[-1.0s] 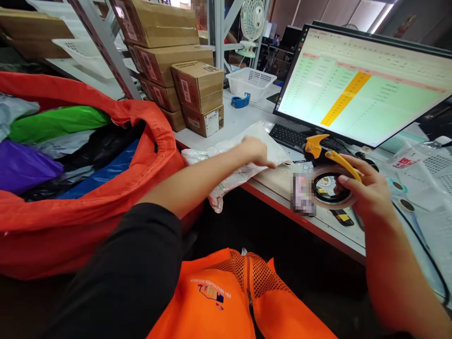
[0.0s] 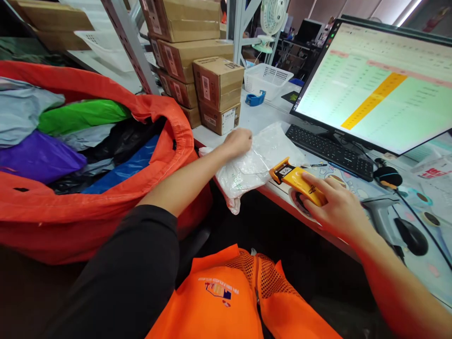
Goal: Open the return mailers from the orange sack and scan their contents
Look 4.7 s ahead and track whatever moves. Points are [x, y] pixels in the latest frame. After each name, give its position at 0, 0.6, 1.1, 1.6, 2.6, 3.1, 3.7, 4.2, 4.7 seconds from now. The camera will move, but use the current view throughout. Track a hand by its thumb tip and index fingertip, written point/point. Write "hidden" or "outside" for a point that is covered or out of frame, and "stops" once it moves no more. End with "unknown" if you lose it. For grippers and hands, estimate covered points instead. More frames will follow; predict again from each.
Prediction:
white plastic-wrapped parcel: [251, 162] [257, 168] [255, 167] [260, 162] [259, 157] [257, 164] [254, 156] [252, 156] [246, 150]
yellow tape dispenser: [300, 186] [294, 201] [303, 224] [294, 200] [308, 204] [343, 211] [331, 222] [333, 240] [334, 246]
left hand: [250, 141]/[251, 143] [263, 158]/[264, 153] [276, 168]/[269, 141] [271, 145]/[261, 133] [262, 136]/[258, 130] [267, 145]/[259, 128] [268, 170]/[267, 156] [259, 172]/[253, 151] [252, 172]/[249, 155]
right hand: [300, 194]/[301, 175] [296, 210]/[297, 194] [308, 235]/[309, 215] [293, 201]/[293, 190] [300, 201]/[296, 190] [350, 218]/[352, 198] [348, 236]/[348, 214] [357, 256]/[353, 233] [362, 265]/[355, 240]

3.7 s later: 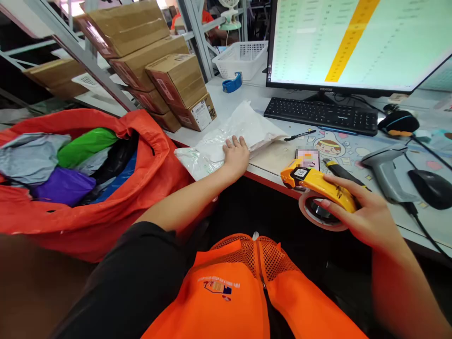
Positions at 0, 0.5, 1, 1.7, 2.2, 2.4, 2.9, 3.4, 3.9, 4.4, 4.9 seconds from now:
white plastic-wrapped parcel: [230, 141] [228, 141] [221, 137] [219, 144] [216, 154] [216, 154] [201, 148] [190, 159] [162, 174] [192, 175] [181, 174]
yellow tape dispenser: [319, 191] [326, 210] [329, 216] [326, 127] [244, 80] [244, 82] [243, 86] stops
smartphone: [307, 159] [307, 159] [307, 159] [307, 159] [307, 159] [307, 159] [307, 159] [304, 162] [303, 175] hidden hidden
left hand: [242, 152]/[240, 137] [233, 156]/[224, 137] [228, 158]/[222, 141] [224, 164]/[221, 141] unknown
right hand: [323, 201]/[324, 178] [339, 221]/[337, 197] [346, 230]/[342, 205] [334, 116]/[326, 117] [236, 70]/[240, 75] unknown

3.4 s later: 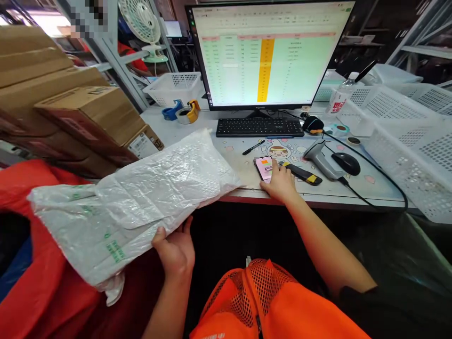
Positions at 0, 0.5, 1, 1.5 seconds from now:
white plastic-wrapped parcel: [141, 207] [98, 244] [150, 225] [132, 231]
smartphone: [266, 169] [269, 182] hidden hidden
left hand: [163, 223]/[165, 209] [135, 273]/[121, 251] [151, 274]/[155, 240] [140, 278]/[140, 243]
right hand: [261, 182]/[273, 161] [270, 199]/[279, 173] [295, 308]/[302, 292] outside/[313, 338]

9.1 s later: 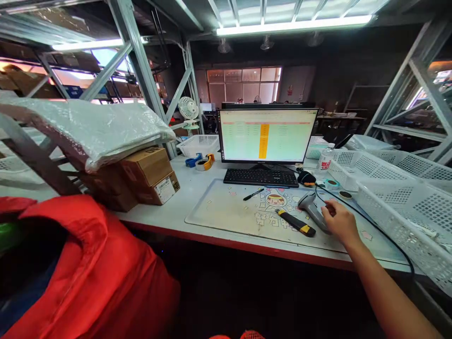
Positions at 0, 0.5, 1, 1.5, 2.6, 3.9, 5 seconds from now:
gray barcode scanner: [313, 209] [313, 203] [309, 199] [283, 195] [306, 207] stops
black and yellow utility knife: [295, 222] [295, 222] [295, 222] [295, 222] [295, 222] [294, 201] [281, 216]
black plastic mailer: hidden hidden [229, 220] [228, 221] [224, 232] [214, 203] [221, 213]
right hand: [323, 207]/[323, 202] [306, 209]/[314, 205] [303, 203]/[310, 209] [281, 205]/[290, 207] [278, 185]/[280, 183] [297, 203]/[294, 196] [286, 219]/[285, 212]

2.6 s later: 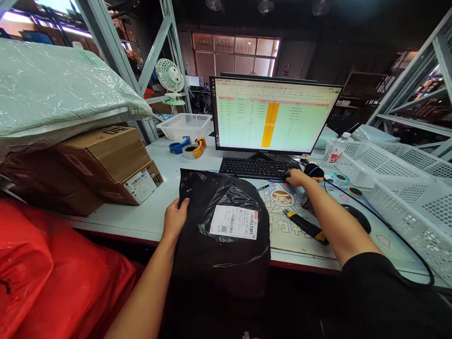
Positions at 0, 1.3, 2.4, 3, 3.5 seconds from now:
black and yellow utility knife: [305, 225] [311, 204] [294, 222] [319, 258] [319, 258]
black plastic mailer: [222, 240] [212, 212] [219, 220] [212, 219] [217, 240]
yellow and white pouch: hidden hidden hidden [200, 230] [210, 254]
left hand: [189, 198]/[189, 202] [224, 247]/[238, 236] [209, 204]/[204, 197] [185, 178]/[184, 179] [185, 195]/[183, 191]
right hand: [282, 180]/[284, 177] [314, 207]/[308, 196] [297, 223]/[294, 214] [199, 280]/[209, 281] [262, 300]/[266, 309]

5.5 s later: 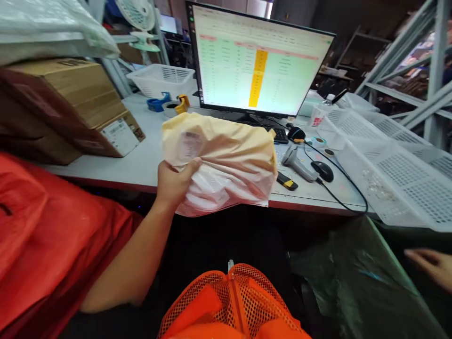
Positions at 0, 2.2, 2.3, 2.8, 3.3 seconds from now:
gray barcode scanner: [298, 164] [248, 137] [223, 136] [214, 139] [289, 158]
yellow and white pouch: [220, 162] [98, 87] [89, 91] [45, 70] [191, 160]
left hand: [202, 159]/[195, 157] [22, 70]/[56, 78] [19, 79]/[48, 82] outside [138, 136]/[148, 144]
right hand: [394, 234]/[399, 237] [244, 153]/[245, 149] [220, 151]/[227, 151] [214, 149]/[222, 148] [286, 163]/[293, 161]

